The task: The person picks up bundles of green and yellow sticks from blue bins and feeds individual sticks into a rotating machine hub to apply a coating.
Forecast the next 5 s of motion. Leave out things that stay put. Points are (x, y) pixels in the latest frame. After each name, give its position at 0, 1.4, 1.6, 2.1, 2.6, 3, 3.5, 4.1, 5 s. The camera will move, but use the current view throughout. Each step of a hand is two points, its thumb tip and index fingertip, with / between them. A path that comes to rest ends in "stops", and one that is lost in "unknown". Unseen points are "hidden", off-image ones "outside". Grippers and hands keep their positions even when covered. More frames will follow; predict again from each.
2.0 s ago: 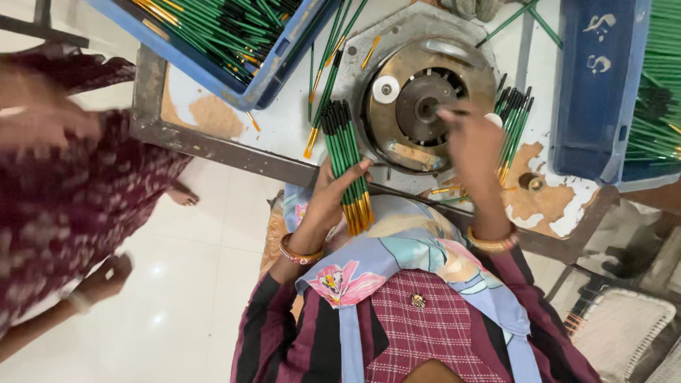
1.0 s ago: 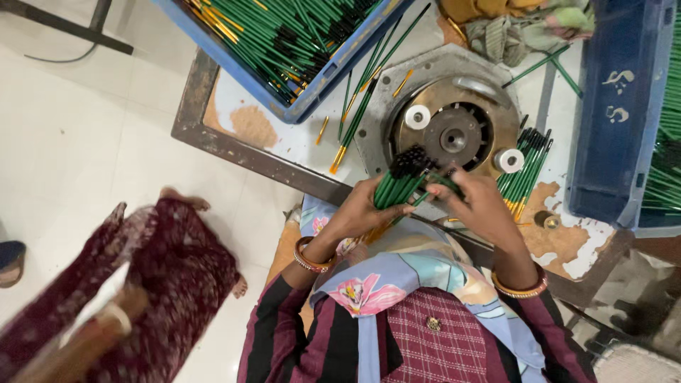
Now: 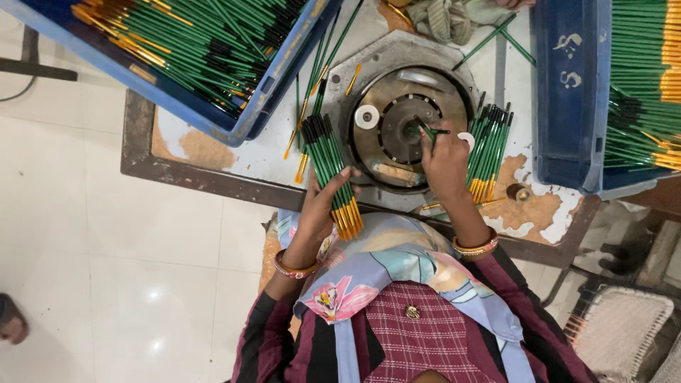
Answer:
bundle of green paintbrushes: (331, 176) (342, 180) (346, 183) (347, 178) (339, 179) (338, 194) (335, 183) (336, 180) (341, 184)
small bunch of green paintbrushes: (428, 131) (436, 131) (439, 130) (539, 131) (432, 138) (417, 141) (493, 146) (418, 140) (422, 139)
left hand: (346, 174)/(341, 162) (356, 173)/(354, 169) (363, 182)/(363, 177) (365, 182)/(363, 173) (356, 180)/(351, 171) (358, 198)/(356, 190) (351, 191)/(346, 178) (350, 181)/(344, 171) (356, 186)/(355, 174)
right hand: (424, 132)/(433, 126) (434, 139)/(442, 126) (433, 133)/(435, 125) (504, 133)/(500, 142) (431, 148)/(438, 130) (421, 149)/(424, 141) (464, 153)/(462, 153) (418, 150)/(426, 132) (428, 149)/(434, 128)

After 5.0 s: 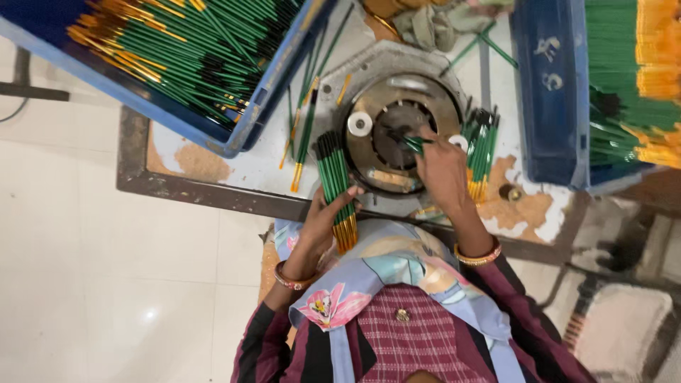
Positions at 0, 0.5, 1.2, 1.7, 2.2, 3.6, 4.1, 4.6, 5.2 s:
small bunch of green paintbrushes: (415, 143) (413, 135) (475, 153) (418, 138) (370, 193) (386, 178) (395, 136) (426, 145) (411, 140)
left hand: (351, 191)/(350, 178) (355, 186)/(354, 181) (356, 192)/(353, 180) (349, 187)/(344, 179) (362, 209)/(358, 200) (353, 200)/(351, 191) (342, 185)/(338, 181) (351, 192)/(348, 183) (349, 190)/(347, 182)
right hand: (421, 152)/(426, 131) (416, 149)/(422, 133) (453, 148)/(455, 141) (418, 152)/(428, 129) (377, 198)/(382, 181) (384, 186)/(391, 178) (408, 151)/(413, 127) (417, 152)/(421, 139) (417, 155)/(422, 134)

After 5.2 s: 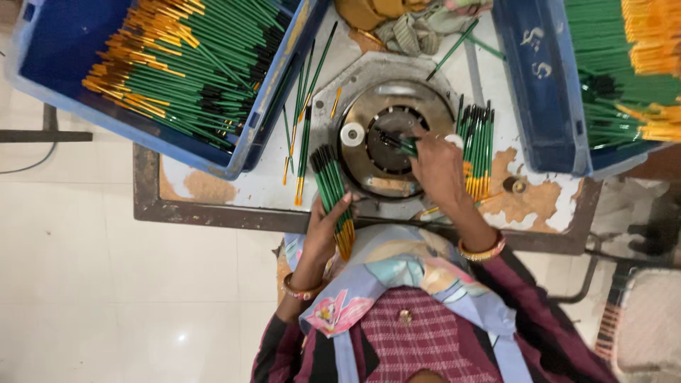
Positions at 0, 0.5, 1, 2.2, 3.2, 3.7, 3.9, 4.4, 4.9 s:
bundle of green paintbrushes: (333, 199) (333, 194) (342, 200) (352, 202) (340, 196) (333, 198) (335, 196) (341, 190) (347, 190)
small bunch of green paintbrushes: (404, 144) (403, 144) (419, 179) (394, 194) (395, 144) hidden hidden hidden hidden
left hand: (348, 197)/(346, 190) (343, 193)/(341, 185) (360, 207)/(355, 193) (369, 211)/(363, 198) (356, 202)/(353, 188) (344, 193)/(347, 187) (348, 189)/(351, 183) (353, 182)/(354, 177) (361, 193)/(364, 185)
right hand: (412, 157)/(414, 137) (408, 157)/(413, 134) (402, 180)/(409, 169) (387, 187)/(399, 174) (405, 157)/(410, 144) unknown

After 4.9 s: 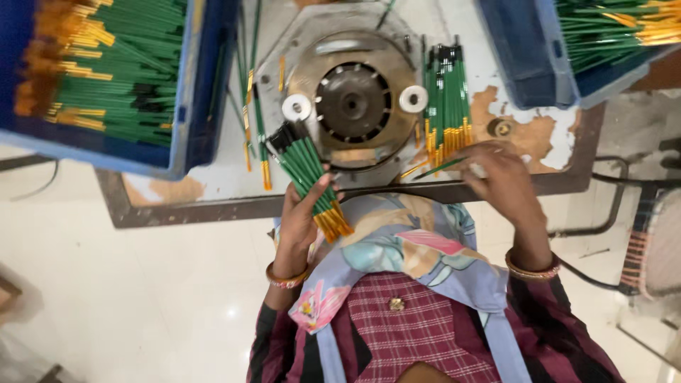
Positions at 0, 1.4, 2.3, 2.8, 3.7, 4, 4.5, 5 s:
bundle of green paintbrushes: (309, 179) (380, 180) (383, 183) (391, 188) (384, 175) (386, 179) (384, 170) (357, 176)
green paintbrush: (447, 165) (382, 114) (382, 117) (388, 117) (383, 108) (383, 112) (380, 108) hidden
left hand: (324, 180)/(327, 169) outside/(409, 376) (398, 382)/(421, 348) outside/(501, 349) (509, 331)/(558, 273) (560, 306)/(620, 240) (445, 253)/(457, 202) (377, 192)/(363, 150)
right hand: (462, 173)/(460, 162) (379, 143)/(383, 140) (378, 144)/(383, 143) (385, 147)/(388, 141) (381, 138)/(387, 130) (378, 141)/(384, 134) (379, 132)/(384, 124) (331, 166)/(340, 159)

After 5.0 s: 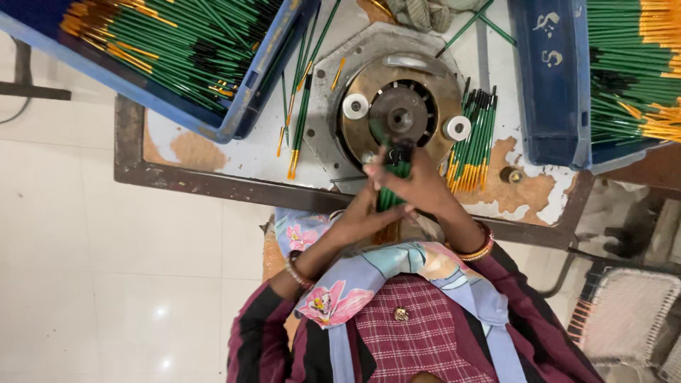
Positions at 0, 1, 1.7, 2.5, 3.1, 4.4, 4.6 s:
bundle of green paintbrushes: (393, 189) (339, 172) (338, 172) (338, 175) (330, 169) (333, 176) (333, 176)
small bunch of green paintbrushes: hidden (510, 102) (415, 124) (510, 124) (413, 126) stops
left hand: (410, 208)/(404, 167) (356, 173)/(352, 154) (347, 173)/(346, 166) (356, 185)/(348, 159) (344, 175)/(340, 160) (349, 179)/(347, 167) (347, 176)/(347, 168)
right hand: (372, 174)/(379, 170) (486, 107)/(485, 110) (411, 127)/(421, 122) (485, 126)/(486, 129) (414, 133)/(419, 123) (421, 144)/(424, 126) (419, 141)/(427, 122)

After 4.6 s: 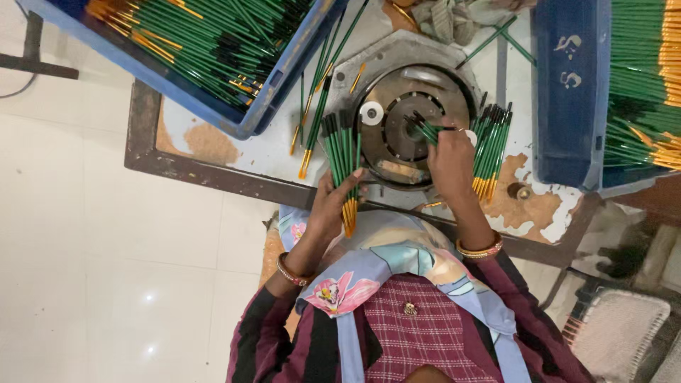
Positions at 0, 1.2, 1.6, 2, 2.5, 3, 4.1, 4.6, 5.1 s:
bundle of green paintbrushes: (343, 172) (340, 169) (374, 201) (364, 173) (355, 166) (340, 149) (341, 169) (348, 177) (349, 175)
small bunch of green paintbrushes: (428, 130) (429, 131) (466, 168) (499, 138) (430, 115) (437, 108) (428, 131) (426, 160) (428, 141)
left hand: (358, 173)/(357, 166) (353, 173)/(349, 167) (392, 206)/(390, 199) (377, 173)/(377, 167) (368, 166)/(366, 154) (361, 168)/(360, 156) (351, 174)/(349, 160) (368, 190)/(367, 181) (362, 190)/(362, 176)
right hand: (429, 141)/(439, 122) (428, 140)/(442, 121) (443, 176)/(457, 172) (463, 146)/(474, 145) (432, 132)/(443, 106) (424, 112)/(431, 108) (427, 143)/(437, 120) (416, 166)/(425, 145) (432, 156)/(434, 137)

